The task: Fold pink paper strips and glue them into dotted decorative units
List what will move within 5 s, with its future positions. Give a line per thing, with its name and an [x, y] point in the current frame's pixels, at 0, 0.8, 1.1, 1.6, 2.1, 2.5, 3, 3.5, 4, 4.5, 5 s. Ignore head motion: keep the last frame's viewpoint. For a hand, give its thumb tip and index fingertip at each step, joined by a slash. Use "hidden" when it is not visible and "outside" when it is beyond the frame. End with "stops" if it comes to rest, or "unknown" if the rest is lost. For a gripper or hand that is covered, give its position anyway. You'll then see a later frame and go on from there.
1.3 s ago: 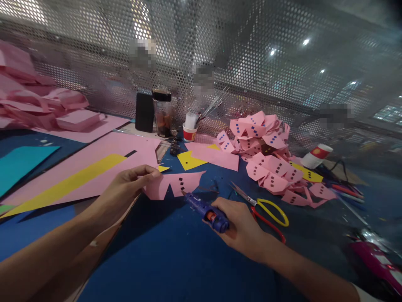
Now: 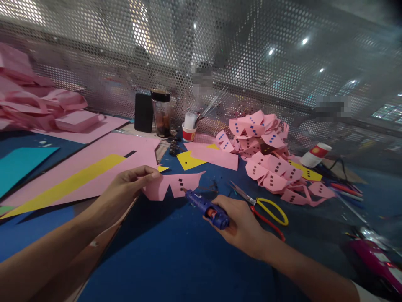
blue hot glue gun: [209, 210] [207, 215] [207, 214] [205, 217] [200, 224] [199, 224] [200, 224] [203, 218] [205, 213] stops
notched pink paper piece with black dots: [173, 185] [173, 184] [173, 184] [174, 180] [181, 183] [183, 183] [183, 184] [190, 187] [196, 180] [195, 178] [196, 182]
left hand: [160, 176]/[158, 181] [160, 177]/[158, 180] [160, 176]/[158, 181] [160, 174]/[160, 179] [166, 180]/[168, 181] [167, 181]/[162, 184] [167, 181]/[163, 184] [171, 185]/[171, 189] [180, 177]/[179, 180] [177, 179]/[178, 182] [179, 179]/[180, 184]
right hand: [214, 220]/[211, 216] [214, 224]/[211, 219] [214, 223]/[211, 219] [212, 227]/[209, 222] [211, 234]/[208, 229] [211, 235]/[205, 227] [210, 234]/[207, 229] [212, 230]/[208, 225] [212, 221]/[213, 221] [211, 218]/[210, 216] [210, 220]/[210, 217]

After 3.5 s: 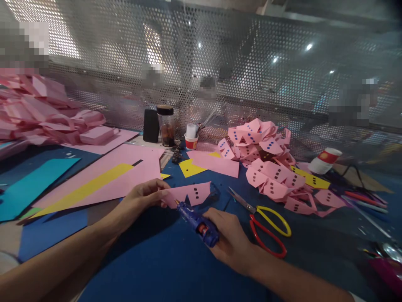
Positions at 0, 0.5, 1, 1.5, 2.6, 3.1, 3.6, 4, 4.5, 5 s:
blue hot glue gun: [199, 224] [201, 219] [201, 214] [201, 216] [201, 212] stops
notched pink paper piece with black dots: [188, 193] [194, 187] [193, 185] [194, 188] [195, 190] stops
left hand: [169, 191]/[170, 195] [178, 184]/[178, 186] [176, 185]/[177, 188] [177, 185]/[178, 190] [178, 187]/[178, 191] [175, 186]/[177, 193] stops
right hand: [207, 236]/[203, 231] [208, 228]/[208, 227] [207, 224]/[206, 222] [207, 226]/[206, 223] [204, 221]/[206, 221] [205, 222]/[206, 221] [205, 221]/[203, 219] [206, 221]/[205, 221] [207, 223]/[208, 223] [207, 222]/[211, 224]

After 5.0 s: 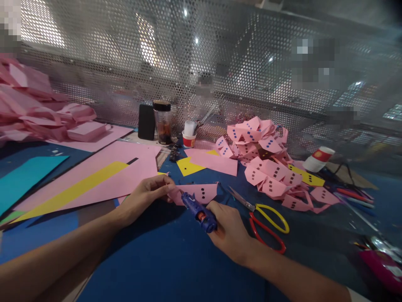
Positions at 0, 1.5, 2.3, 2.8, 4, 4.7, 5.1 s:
blue hot glue gun: [199, 212] [201, 211] [243, 172] [225, 175] [211, 183] [213, 181] [211, 179]
notched pink paper piece with black dots: [194, 191] [194, 190] [191, 202] [191, 205] stops
left hand: [175, 186]/[174, 193] [174, 185]/[175, 193] [171, 189]/[168, 198] [173, 192]/[168, 199] stops
right hand: [207, 221]/[211, 223] [203, 221]/[209, 224] [233, 180]/[235, 190] [220, 184]/[223, 191] [207, 193]/[209, 192] [209, 191]/[210, 191] [208, 188]/[209, 188]

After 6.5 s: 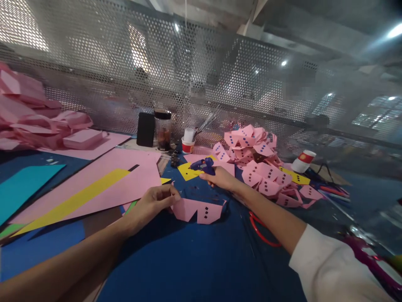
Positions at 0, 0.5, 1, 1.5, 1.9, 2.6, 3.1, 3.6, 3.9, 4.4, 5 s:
blue hot glue gun: [203, 165] [201, 170] [202, 170] [208, 166] [218, 185] [211, 194] stops
notched pink paper piece with black dots: [198, 210] [198, 208] [197, 209] [197, 206] [196, 198] [193, 200] stops
small black dot: [187, 174] [187, 174] [187, 174] [187, 169] [185, 186] [182, 194] stops
left hand: [182, 196]/[178, 202] [182, 196]/[178, 204] [181, 197]/[178, 204] [181, 193]/[178, 200] [179, 188]/[177, 195] stops
right hand: [200, 176]/[204, 180] [198, 179]/[201, 182] [199, 179]/[204, 183] [205, 176]/[212, 185] [215, 202]/[219, 206] [207, 208]/[206, 208] [206, 208]/[204, 203] [207, 207]/[205, 205] [206, 208]/[203, 202] stops

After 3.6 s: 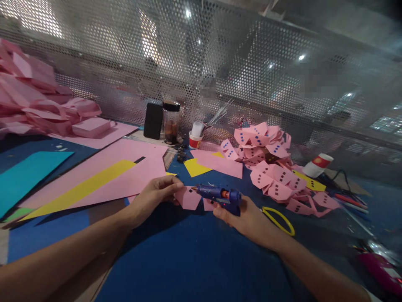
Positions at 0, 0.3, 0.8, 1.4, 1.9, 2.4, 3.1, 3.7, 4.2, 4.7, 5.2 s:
blue hot glue gun: [219, 196] [219, 197] [218, 197] [218, 197] [217, 198] [218, 199] [219, 197] [218, 196] [218, 197] [220, 197] [222, 209]
right hand: [214, 208]/[212, 205] [214, 209]/[210, 202] [213, 211]/[207, 201] [213, 211]/[207, 202] [212, 211]/[206, 202] [215, 214]/[210, 210] [214, 211]/[209, 201] [213, 211]/[208, 202] [213, 212]/[208, 203] [214, 210]/[211, 204] [217, 224]/[221, 226]

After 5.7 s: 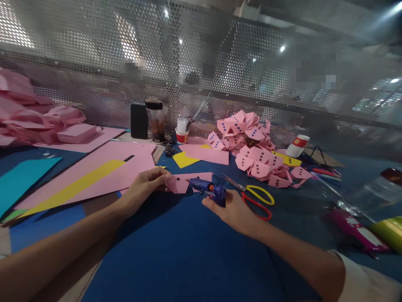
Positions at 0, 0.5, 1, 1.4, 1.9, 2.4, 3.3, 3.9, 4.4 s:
blue hot glue gun: [209, 189] [204, 196] [201, 199] [198, 200] stops
right hand: [205, 200]/[205, 197] [200, 208]/[210, 211] [199, 208]/[204, 209] [200, 209]/[206, 210] [199, 208]/[207, 210] [200, 208]/[207, 210] [200, 208]/[209, 210] [202, 209]/[209, 210] [204, 209]/[210, 211]

